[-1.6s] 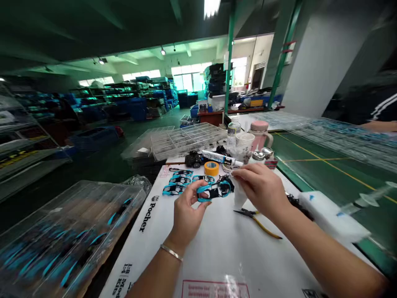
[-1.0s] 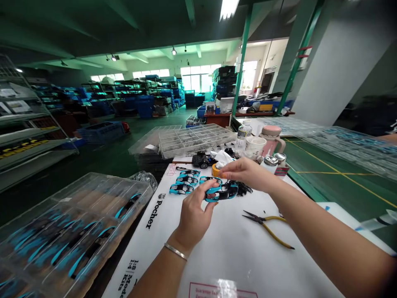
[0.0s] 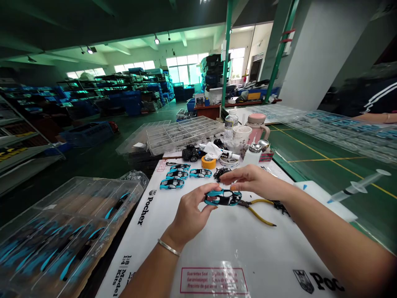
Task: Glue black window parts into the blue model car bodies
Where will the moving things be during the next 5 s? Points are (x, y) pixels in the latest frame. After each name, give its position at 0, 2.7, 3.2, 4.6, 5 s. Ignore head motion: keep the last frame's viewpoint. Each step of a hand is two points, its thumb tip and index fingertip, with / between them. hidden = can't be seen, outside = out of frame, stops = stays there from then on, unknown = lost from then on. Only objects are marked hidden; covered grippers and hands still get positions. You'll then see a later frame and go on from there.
blue model car body: (172, 184) (172, 184) (175, 187) (225, 189) (230, 192)
clear glue syringe: (357, 187) hidden hidden (390, 181) (297, 170)
left hand: (215, 204)/(219, 186) (138, 185)/(136, 182) (174, 194)/(167, 190) (230, 198)/(226, 190) (233, 203)/(228, 198)
right hand: (229, 189)/(220, 183) (235, 199)/(227, 189) (237, 194)/(229, 189) (358, 180)/(365, 170) (302, 168)/(294, 177)

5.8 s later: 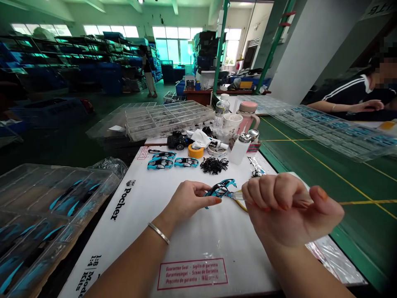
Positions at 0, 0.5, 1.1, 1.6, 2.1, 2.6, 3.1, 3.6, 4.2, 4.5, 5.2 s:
blue model car body: (221, 190) (221, 190) (221, 190) (221, 190) (221, 189) (221, 189) (216, 186) (226, 199) (237, 207) stops
clear glue syringe: (273, 195) (271, 196) (270, 196) (270, 196) (271, 195) (271, 195) (301, 175) (295, 174) (284, 185) (282, 186) (281, 186)
left hand: (223, 200)/(217, 194) (224, 201)/(219, 195) (224, 202)/(218, 195) (223, 201)/(218, 194) (223, 201)/(217, 194) (223, 201)/(217, 194) (219, 199)/(213, 188) (216, 199)/(222, 188) (221, 202)/(230, 200) stops
right hand: (315, 186)/(289, 209) (303, 191)/(285, 210) (299, 194)/(283, 211) (297, 193)/(284, 211) (300, 193)/(285, 210) (300, 193)/(285, 212) (369, 155)/(325, 179) (363, 153)/(310, 174) (315, 160)/(301, 183) (312, 161)/(299, 184) (301, 164)/(296, 185)

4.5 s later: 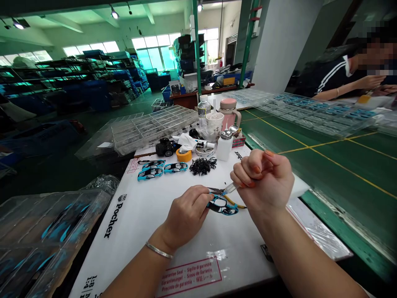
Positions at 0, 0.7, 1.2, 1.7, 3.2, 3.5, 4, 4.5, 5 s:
blue model car body: (221, 205) (221, 205) (220, 204) (219, 203) (196, 178) stops
clear glue syringe: (247, 179) (246, 179) (246, 179) (246, 178) (298, 163) (297, 159) (312, 160) (305, 163) (305, 163)
left hand: (207, 202)/(213, 199) (206, 202)/(213, 198) (206, 201)/(211, 197) (205, 201)/(211, 197) (197, 191)/(190, 175) (196, 189)/(189, 174) stops
right hand: (268, 152)/(263, 175) (261, 156)/(261, 176) (263, 155)/(263, 176) (263, 155)/(263, 177) (301, 136)/(307, 151) (301, 145)/(294, 147) (318, 147)/(311, 150) (332, 167)/(331, 162) (276, 197)/(273, 199)

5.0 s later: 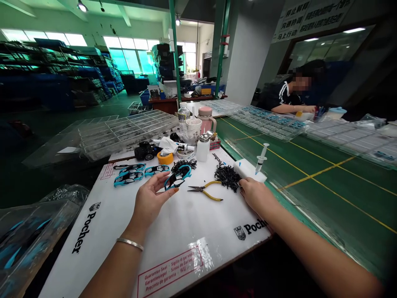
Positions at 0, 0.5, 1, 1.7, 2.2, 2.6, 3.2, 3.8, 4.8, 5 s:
blue model car body: (177, 177) (179, 176) (171, 172) (177, 186) (177, 190) (177, 187) (182, 183) (180, 182) stops
black window part: hidden (236, 186) (187, 180) (179, 184) (181, 187) (179, 184) hidden hidden hidden hidden
right hand: (245, 189)/(243, 191) (245, 189)/(241, 191) (194, 177)/(188, 181) (184, 183)/(182, 187) (185, 186)/(184, 192) (185, 185)/(181, 187) (188, 182)/(181, 187) (187, 178)/(184, 167) (183, 183)/(183, 166) (185, 184)/(181, 180)

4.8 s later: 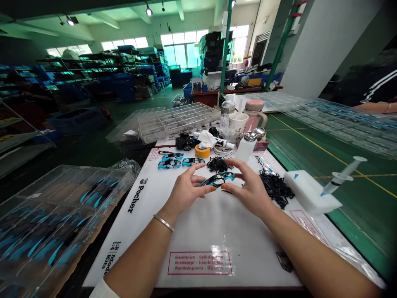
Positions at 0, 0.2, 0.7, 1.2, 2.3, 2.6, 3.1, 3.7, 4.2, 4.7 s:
blue model car body: (218, 180) (218, 179) (222, 181) (219, 177) (197, 161) (204, 168) (214, 182) (223, 192) (226, 192) (232, 199)
small black plastic part: hidden hidden hidden hidden hidden hidden (228, 170) (227, 183) (227, 184) hidden
left hand: (217, 187)/(205, 165) (217, 186)/(205, 164) (219, 188)/(209, 166) (216, 185)/(206, 164) (197, 171)/(186, 154) (202, 177)/(191, 154) (207, 189)/(208, 160) (214, 196)/(224, 171) (215, 192)/(228, 176) (219, 195)/(238, 186)
right hand: (222, 182)/(224, 164) (224, 184)/(221, 179) (228, 183)/(221, 187) (239, 173)/(236, 165) (225, 171)/(223, 171) (227, 172)/(226, 174) (230, 175)/(227, 170) (227, 186)/(228, 183) (227, 185)/(229, 185) (232, 194)/(233, 192)

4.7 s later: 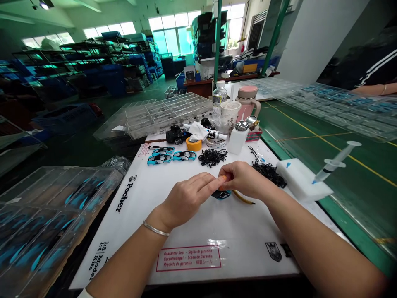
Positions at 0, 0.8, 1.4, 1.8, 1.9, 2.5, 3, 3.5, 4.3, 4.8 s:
blue model car body: (221, 193) (223, 195) (222, 188) (221, 190) (221, 190) (220, 186) (219, 186) (210, 176) stops
left hand: (207, 189)/(225, 180) (210, 195)/(230, 187) (205, 190)/(222, 180) (206, 190)/(220, 181) (206, 190)/(219, 181) (206, 187)/(215, 177) (206, 187)/(216, 177) (204, 183)/(202, 161) (204, 186)/(197, 158) (204, 186)/(195, 155)
right hand: (222, 187)/(223, 185) (221, 194)/(220, 189) (225, 183)/(223, 178) (221, 186)/(218, 185) (220, 185)/(217, 185) (226, 178)/(223, 179) (224, 179)/(224, 182) (221, 186)/(214, 165) (213, 182)/(207, 171) (213, 183)/(207, 167)

